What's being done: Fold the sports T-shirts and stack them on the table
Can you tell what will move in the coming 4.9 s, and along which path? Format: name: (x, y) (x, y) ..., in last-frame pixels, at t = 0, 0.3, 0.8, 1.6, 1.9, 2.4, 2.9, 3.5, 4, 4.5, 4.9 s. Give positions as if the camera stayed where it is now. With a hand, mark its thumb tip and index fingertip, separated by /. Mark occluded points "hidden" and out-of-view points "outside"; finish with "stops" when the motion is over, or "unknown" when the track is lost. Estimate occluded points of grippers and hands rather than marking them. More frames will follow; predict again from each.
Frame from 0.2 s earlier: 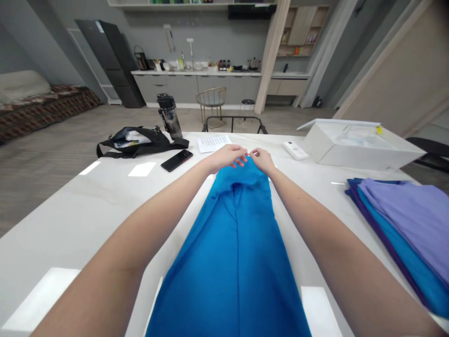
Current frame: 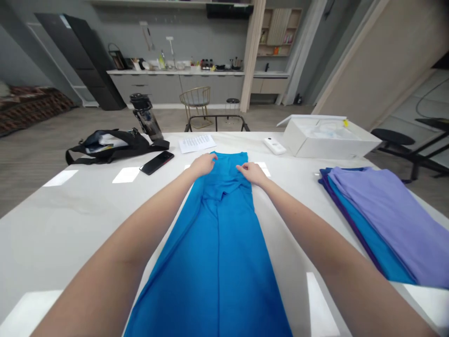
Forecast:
bright blue sports T-shirt: (219, 225) (219, 222) (218, 216) (227, 215) (229, 223) (229, 235) (227, 256) (228, 261) (228, 266) (230, 280) (233, 270)
left hand: (214, 162)/(218, 159) (214, 162)/(217, 160) (209, 153)/(210, 154) (218, 157)/(218, 151) (222, 175)/(224, 168) (221, 213)/(217, 210) (200, 246)/(199, 241) (177, 312)/(178, 305) outside outside outside
right hand: (237, 166)/(240, 172) (235, 181)/(241, 182) (238, 172)/(239, 175) (242, 162)/(244, 158) (244, 171)/(247, 164) (228, 208)/(226, 205) (214, 233)/(208, 224) (212, 263)/(208, 252) (240, 305)/(223, 294) outside outside

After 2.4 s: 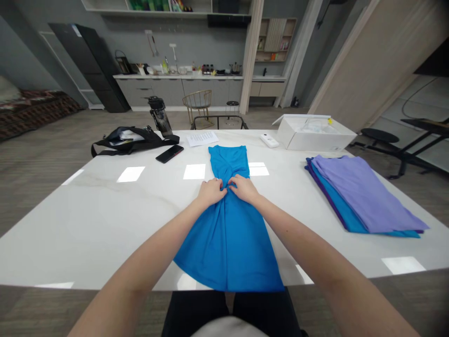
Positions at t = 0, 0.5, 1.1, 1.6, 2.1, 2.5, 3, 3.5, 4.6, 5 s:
bright blue sports T-shirt: (232, 206) (230, 218) (231, 215) (232, 214) (233, 218) (235, 217) (235, 217) (233, 213) (236, 205) (233, 190)
left hand: (225, 189)/(222, 188) (210, 210)/(209, 208) (197, 244)/(197, 242) (209, 272)/(214, 261) (204, 289)/(216, 278) (210, 311)/(221, 306) (204, 298)/(216, 294) (237, 276)/(240, 250) (211, 236)/(215, 236) (220, 197)/(215, 197)
right hand: (230, 186)/(229, 185) (220, 202)/(215, 197) (220, 219)/(216, 213) (240, 240)/(228, 235) (258, 276)/(248, 273) (251, 300)/(250, 293) (258, 311)/(247, 301) (246, 281)/(239, 254) (274, 239)/(270, 240) (248, 195)/(259, 202)

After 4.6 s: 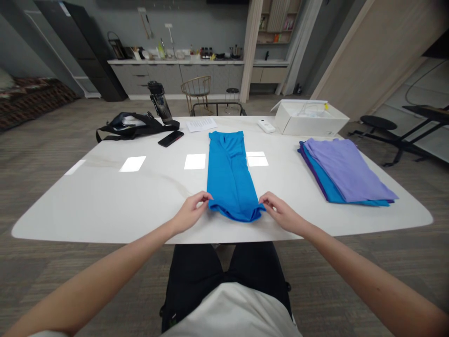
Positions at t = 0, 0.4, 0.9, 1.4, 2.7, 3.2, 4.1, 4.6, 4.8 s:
bright blue sports T-shirt: (231, 176) (230, 168) (231, 165) (228, 144) (229, 155) (229, 155) (228, 150) stops
left hand: (210, 200)/(213, 201) (218, 173)/(213, 174) (213, 163)/(213, 166) (213, 115)/(215, 117) (221, 134)/(218, 131) (227, 135)/(225, 132) (225, 149)/(224, 143) (227, 164)/(224, 156) (224, 168)/(224, 161)
right hand: (262, 203)/(259, 204) (243, 172)/(254, 179) (249, 164)/(251, 167) (247, 120)/(249, 125) (234, 133)/(235, 131) (230, 135)/(232, 132) (232, 148)/(234, 143) (232, 161)/(233, 154) (230, 168)/(229, 160)

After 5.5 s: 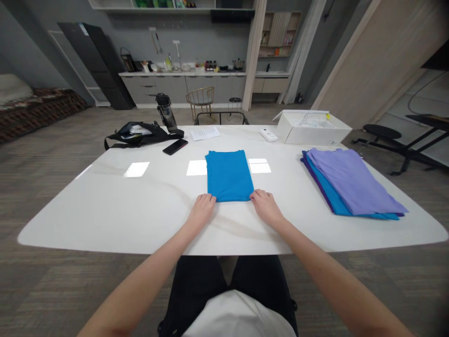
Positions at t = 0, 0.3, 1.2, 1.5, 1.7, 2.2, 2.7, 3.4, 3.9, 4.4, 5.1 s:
bright blue sports T-shirt: (229, 175) (227, 191) (227, 190) (228, 192) (227, 193) (230, 194) (231, 196) (229, 193) (229, 195) (232, 186) (386, 198)
left hand: (209, 203)/(214, 203) (222, 226)/(225, 218) (227, 215)/(225, 199) (223, 196)/(223, 182) (226, 189)/(221, 178) (223, 171)/(217, 165) (225, 171)/(220, 165) (215, 166)/(213, 159) (211, 168)/(206, 167) (219, 155)/(219, 155) (358, 157)/(355, 153)
right hand: (254, 198)/(250, 199) (250, 222)/(244, 217) (240, 211)/(239, 198) (236, 196)/(233, 184) (233, 187)/(234, 178) (229, 168)/(230, 163) (231, 166)/(234, 161) (238, 164)/(243, 158) (240, 166)/(244, 167) (250, 157)/(251, 158) outside

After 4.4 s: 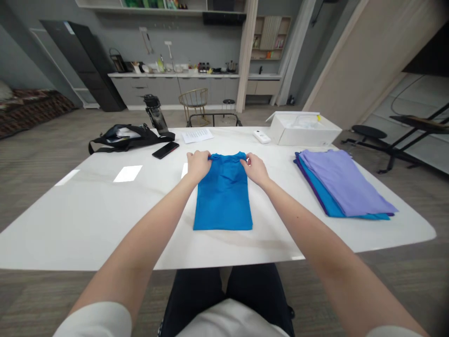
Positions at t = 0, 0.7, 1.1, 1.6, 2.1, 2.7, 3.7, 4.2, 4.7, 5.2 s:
bright blue sports T-shirt: (224, 190) (380, 202) outside (411, 187) (338, 186) (344, 181) (309, 186) (146, 199) (69, 202) (60, 202)
stack of folded lavender, blue and purple T-shirts: (341, 183) (341, 183) (341, 183) (341, 183) (341, 183) (341, 183) (285, 187) (173, 190) (101, 197) (73, 202)
left hand: (210, 159)/(210, 158) (351, 160)/(348, 156) (431, 179)/(428, 176) (377, 148)/(372, 147) (320, 151)/(322, 145) (366, 195)/(365, 180) (289, 175)/(280, 166) (134, 185)/(129, 180) (55, 181)/(47, 182) (89, 175)/(87, 179)
right hand: (242, 160)/(244, 161) outside outside outside (344, 151)/(340, 147) (369, 182)/(362, 174) (326, 183)/(321, 178) (161, 203)/(165, 184) (95, 204)/(100, 191) (183, 188)/(183, 192)

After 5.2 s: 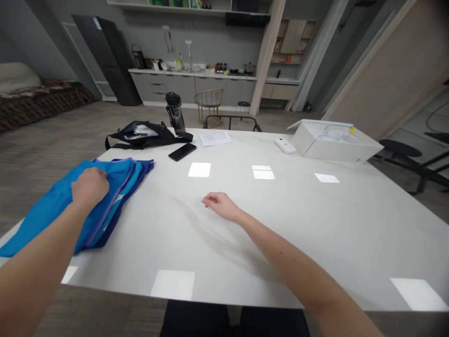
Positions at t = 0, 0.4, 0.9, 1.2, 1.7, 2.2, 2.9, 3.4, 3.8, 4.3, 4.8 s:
bright blue sports T-shirt: (74, 204) (176, 179) (256, 202) (251, 211) (241, 218) (245, 211) (245, 216) (249, 217) (246, 216) (249, 218) (251, 231)
left hand: (106, 176)/(103, 180) (235, 179)/(232, 185) (268, 214)/(266, 216) (259, 206)/(251, 202) (235, 222)/(229, 207) (186, 207)/(187, 202) (257, 261)/(255, 247) (271, 246)/(268, 250) (259, 251)/(261, 243) (208, 233)/(212, 236) (176, 276)/(180, 273)
right hand: (204, 201)/(203, 205) (249, 180)/(244, 183) (267, 213)/(271, 214) (251, 279)/(257, 279) (257, 237)/(266, 235) (310, 218)/(318, 228) (276, 243)/(271, 239) (274, 255)/(273, 241) (283, 246)/(276, 243) (327, 250)/(316, 244) (359, 285)/(345, 283)

